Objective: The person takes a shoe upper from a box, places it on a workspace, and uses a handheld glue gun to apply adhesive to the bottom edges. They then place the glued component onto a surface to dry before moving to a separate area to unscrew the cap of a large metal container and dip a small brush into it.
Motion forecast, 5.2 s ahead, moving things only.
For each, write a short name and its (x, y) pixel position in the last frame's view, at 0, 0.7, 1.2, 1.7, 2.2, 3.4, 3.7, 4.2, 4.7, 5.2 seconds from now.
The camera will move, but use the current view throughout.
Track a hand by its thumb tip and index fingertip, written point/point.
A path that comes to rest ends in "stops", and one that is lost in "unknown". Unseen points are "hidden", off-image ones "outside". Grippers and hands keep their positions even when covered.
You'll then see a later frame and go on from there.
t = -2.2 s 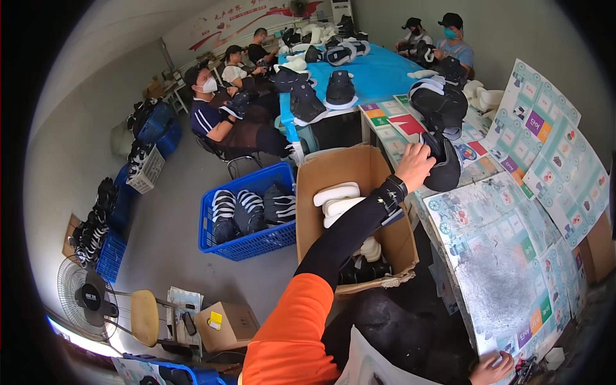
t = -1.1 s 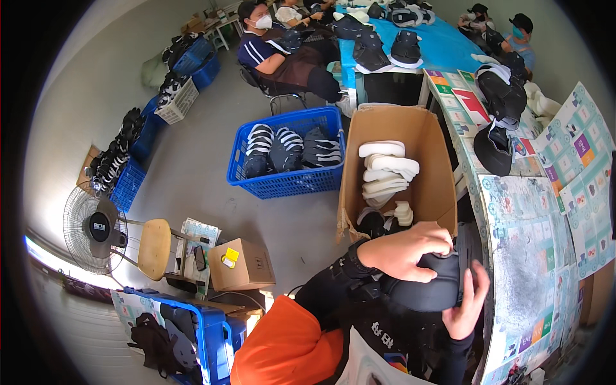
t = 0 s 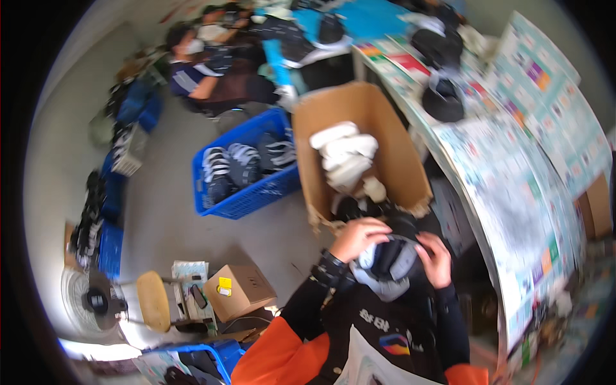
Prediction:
black shoe upper with white lining: (391, 255) (401, 256) (404, 258) (398, 237) (386, 247) (375, 254) (407, 246) (467, 189) (531, 215) (521, 210)
glue spray gun with red knobs: (527, 345) (527, 345) (527, 345) (527, 345) (527, 345) (527, 345) (527, 345) (527, 345) (527, 345) (545, 313)
left hand: (386, 239)/(386, 230) (381, 263)/(384, 251) (419, 239)/(411, 225) (375, 222)/(384, 210) (367, 232)/(369, 221) (358, 219)/(360, 224) (379, 202)/(387, 205) (439, 167)/(448, 168) (529, 175)/(528, 172) (528, 180)/(526, 184)
right hand: (417, 248)/(419, 238) (449, 248)/(469, 218) (407, 260)/(405, 241) (478, 285)/(486, 263) (409, 234)/(411, 228) (401, 225)/(398, 224) (433, 234)/(434, 205) (503, 216)/(488, 219) (510, 257)/(491, 263) (526, 313)/(534, 313)

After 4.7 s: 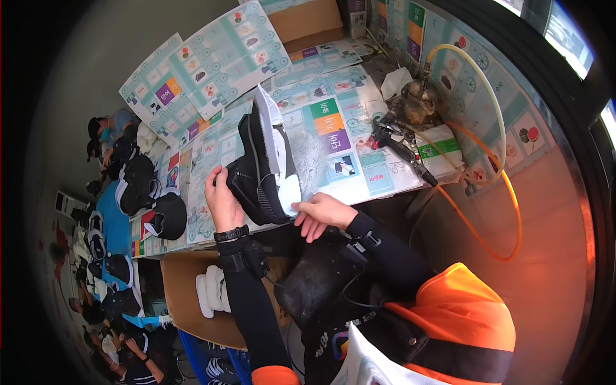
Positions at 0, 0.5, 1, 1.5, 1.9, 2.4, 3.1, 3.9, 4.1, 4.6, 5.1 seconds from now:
glue spray gun with red knobs: (395, 140) (391, 133) (328, 153) (315, 160) (321, 155) (327, 156) (306, 179) (320, 175) (323, 178) (312, 161) (311, 169)
left hand: (219, 170)/(221, 165) (243, 147)/(248, 149) (241, 150)/(245, 155) (243, 151)/(247, 154) (244, 150)/(249, 152) (244, 152)/(248, 153) (236, 154)/(241, 155) (238, 157)/(237, 153) (226, 153)/(225, 147) (235, 141)/(231, 146) (233, 148)/(227, 152)
right hand: (297, 202)/(303, 221) (396, 146)/(399, 134) (340, 162)/(335, 159) (331, 161)/(328, 162) (332, 161)/(329, 160) (341, 162)/(337, 162) (323, 182)/(319, 184) (333, 182)/(332, 181) (336, 190)/(333, 187) (322, 171)/(320, 169) (326, 177)/(321, 177)

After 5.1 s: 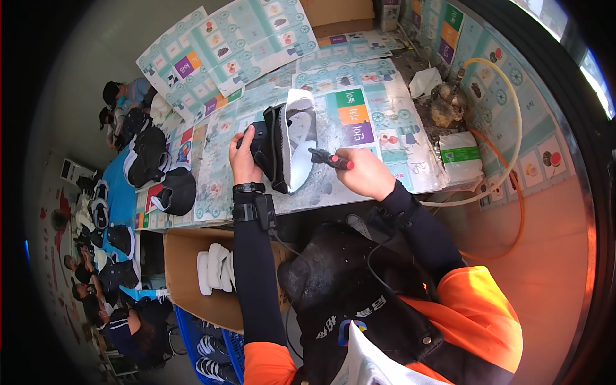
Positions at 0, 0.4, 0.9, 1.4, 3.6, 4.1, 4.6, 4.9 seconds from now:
black shoe upper with white lining: (285, 142) (285, 146) (278, 141) (275, 158) (280, 172) stops
glue spray gun with red knobs: (331, 160) (334, 169) (338, 163) (324, 166) (331, 160) (331, 181) (337, 169) (335, 185)
left hand: (251, 129)/(244, 133) (251, 131)/(244, 135) (238, 133)/(235, 137) (244, 151)/(245, 142) (248, 138)/(254, 144) (247, 140)/(252, 148) stops
right hand: (346, 170)/(341, 169) (349, 173)/(345, 173) (347, 177)/(343, 171) (340, 171)/(337, 172) (343, 173)/(343, 172) (345, 191)/(343, 189) (348, 181)/(348, 182) (348, 193)/(347, 192)

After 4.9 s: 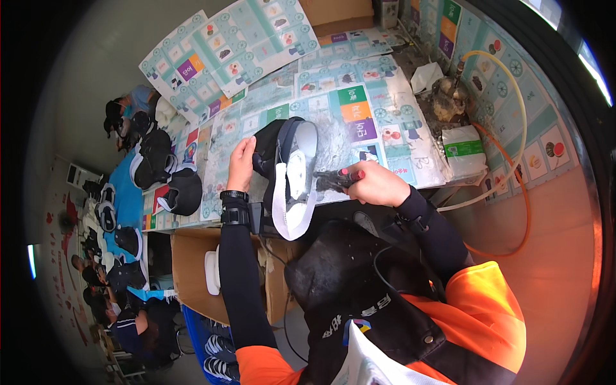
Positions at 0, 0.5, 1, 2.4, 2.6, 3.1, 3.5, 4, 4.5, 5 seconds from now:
black shoe upper with white lining: (287, 171) (285, 171) (281, 161) (290, 132) (291, 130) (274, 98) (280, 106) (275, 114) (271, 125) (267, 147)
glue spray gun with red knobs: (339, 180) (338, 196) (383, 157) (346, 154) (353, 148) (359, 137) (348, 137) (349, 141) (347, 145) (342, 155)
left hand: (253, 139)/(257, 149) (250, 137)/(253, 146) (254, 143)/(243, 131) (318, 111)/(313, 106) (321, 112)/(318, 106) (300, 104)/(301, 100) (319, 107)/(316, 101) (308, 117)/(303, 112) (300, 129)/(295, 125) (292, 161)/(284, 155)
right hand: (353, 188)/(351, 187) (353, 205)/(349, 203) (389, 175)/(381, 167) (360, 161)/(356, 162) (366, 156)/(364, 156) (364, 151)/(365, 147) (362, 142)/(360, 142) (360, 146)/(356, 145) (359, 149)/(355, 149) (355, 159)/(351, 158)

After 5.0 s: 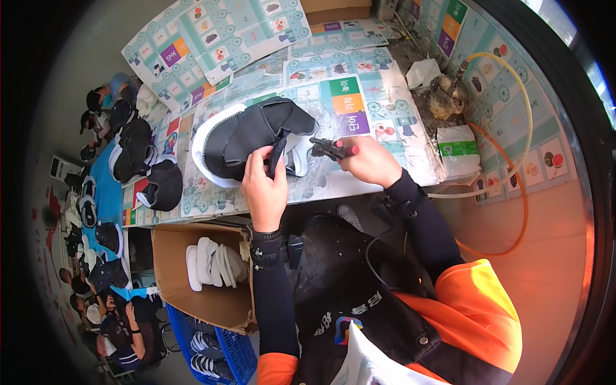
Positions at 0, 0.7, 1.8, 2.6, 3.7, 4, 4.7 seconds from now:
black shoe upper with white lining: (252, 140) (255, 146) (254, 149) (254, 150) (251, 150) (251, 146) (274, 175)
glue spray gun with red knobs: (333, 150) (333, 158) (336, 165) (336, 164) (337, 173) (389, 133) (411, 142)
left hand: (279, 156)/(271, 150) (285, 172)/(277, 164) (288, 176)/(278, 166) (289, 175)/(279, 166) (286, 172)/(275, 163) (220, 165)/(221, 176) (218, 207)/(226, 201)
right hand: (347, 155)/(342, 154) (348, 166)/(343, 161) (349, 177)/(345, 173) (350, 173)/(346, 168) (353, 186)/(347, 181) (396, 152)/(399, 139) (324, 161)/(321, 149)

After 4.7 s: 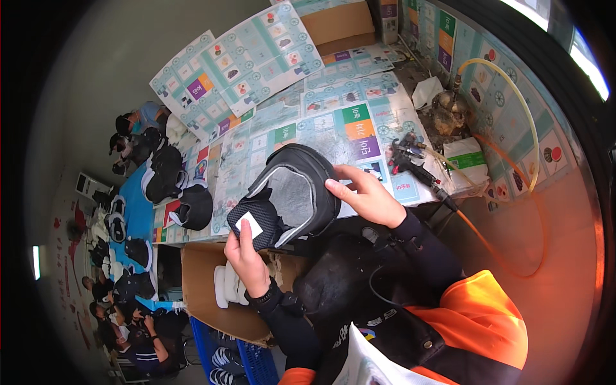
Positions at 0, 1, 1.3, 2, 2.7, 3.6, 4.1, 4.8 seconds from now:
black shoe upper with white lining: (289, 196) (291, 216) (259, 189) (292, 170) (294, 170) (282, 170) stops
glue spray gun with red knobs: (409, 159) (409, 159) (401, 152) (366, 180) (372, 202) (370, 217) (369, 211) (360, 202)
left hand: (241, 224)/(248, 220) (240, 236)/(248, 232) (213, 207)/(219, 202) (264, 159)/(268, 165) (266, 159)/(272, 166) (257, 150)/(256, 143) (244, 150)/(245, 142) (251, 152)/(260, 144)
right hand: (330, 182)/(329, 172) (321, 172)/(333, 186) (395, 165)/(403, 150) (369, 199)/(367, 194) (378, 214)/(375, 210) (379, 233)/(376, 224) (377, 227)/(373, 218) (369, 219)/(365, 211)

